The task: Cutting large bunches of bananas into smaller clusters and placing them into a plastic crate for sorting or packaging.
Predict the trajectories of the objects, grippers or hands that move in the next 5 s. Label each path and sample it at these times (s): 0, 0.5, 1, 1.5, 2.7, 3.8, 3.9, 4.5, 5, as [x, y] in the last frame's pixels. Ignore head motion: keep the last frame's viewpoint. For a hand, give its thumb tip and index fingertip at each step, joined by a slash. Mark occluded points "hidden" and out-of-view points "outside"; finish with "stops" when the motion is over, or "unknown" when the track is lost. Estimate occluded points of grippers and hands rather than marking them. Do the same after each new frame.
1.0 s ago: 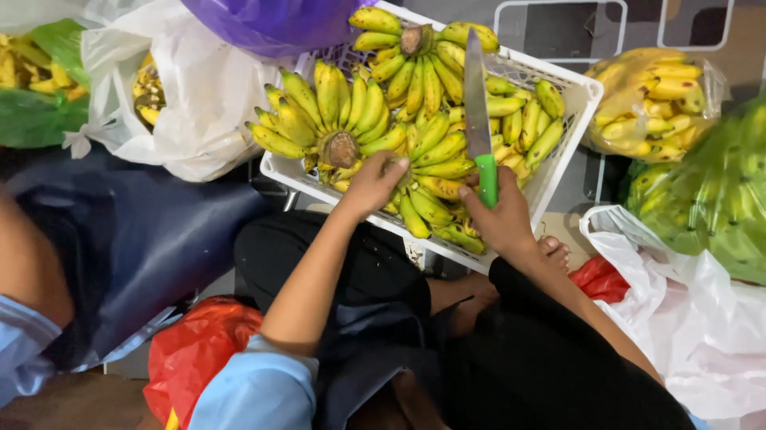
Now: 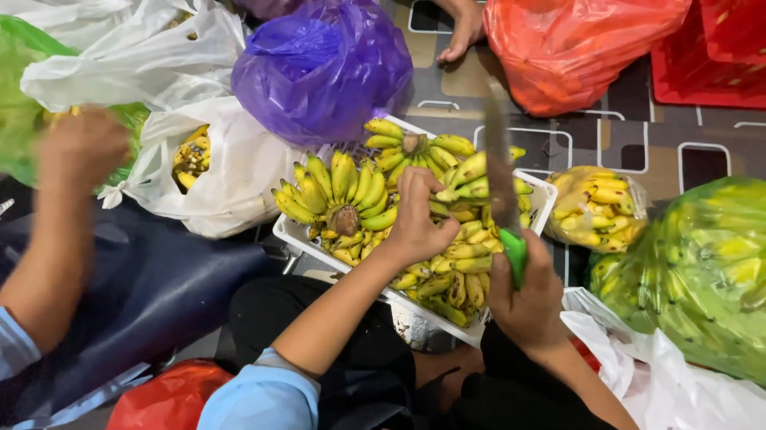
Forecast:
knife with green handle: [502, 185] [588, 224] [482, 184] [446, 197] [411, 238] [447, 215] [456, 210] [458, 205] [503, 160]
bunch of yellow-green bananas: [464, 189] [476, 194] [455, 210] [451, 222] [432, 240] [439, 208] [444, 205] [452, 207] [435, 202]
left hand: [442, 213]/[438, 195] [450, 220]/[446, 202] [437, 233]/[426, 210] [430, 235]/[420, 215] [397, 238]/[407, 254] [419, 242]/[416, 236] [426, 240]/[425, 237] [429, 236]/[423, 237] [419, 237]/[411, 233]
right hand: [490, 261]/[508, 231] [521, 266]/[542, 251] [484, 249]/[492, 231] [458, 245]/[462, 236] [434, 285]/[445, 276] [468, 274]/[476, 242] [473, 274]/[485, 243] [464, 262]/[474, 238] [497, 240]/[502, 218]

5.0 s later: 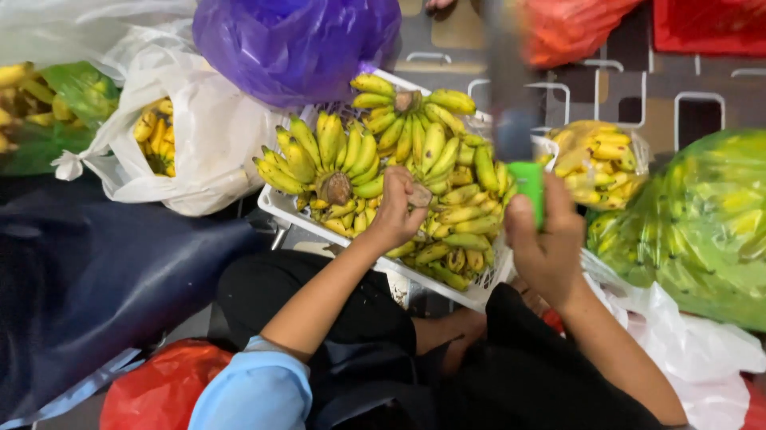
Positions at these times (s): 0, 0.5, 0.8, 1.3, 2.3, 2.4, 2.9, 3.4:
knife with green handle: [515, 113] [463, 143] [422, 173] [475, 146] [574, 136] [611, 149] [574, 137] [475, 126]
bunch of yellow-green bananas: [433, 165] [431, 167] [436, 169] [426, 178] [444, 167] [448, 164] [432, 179] [412, 178]
left hand: [416, 203]/[409, 199] [423, 206]/[409, 201] [427, 207]/[414, 209] [397, 179]/[381, 187] [404, 170]/[399, 175] [407, 169]/[404, 172] [390, 182]/[390, 190] [373, 187]/[380, 193]
right hand: [508, 202]/[512, 178] [472, 207]/[482, 181] [444, 221]/[458, 211] [488, 215]/[483, 195] [529, 216]/[543, 196] [521, 227]/[528, 220] [504, 216]/[515, 189] [483, 204]/[482, 180]

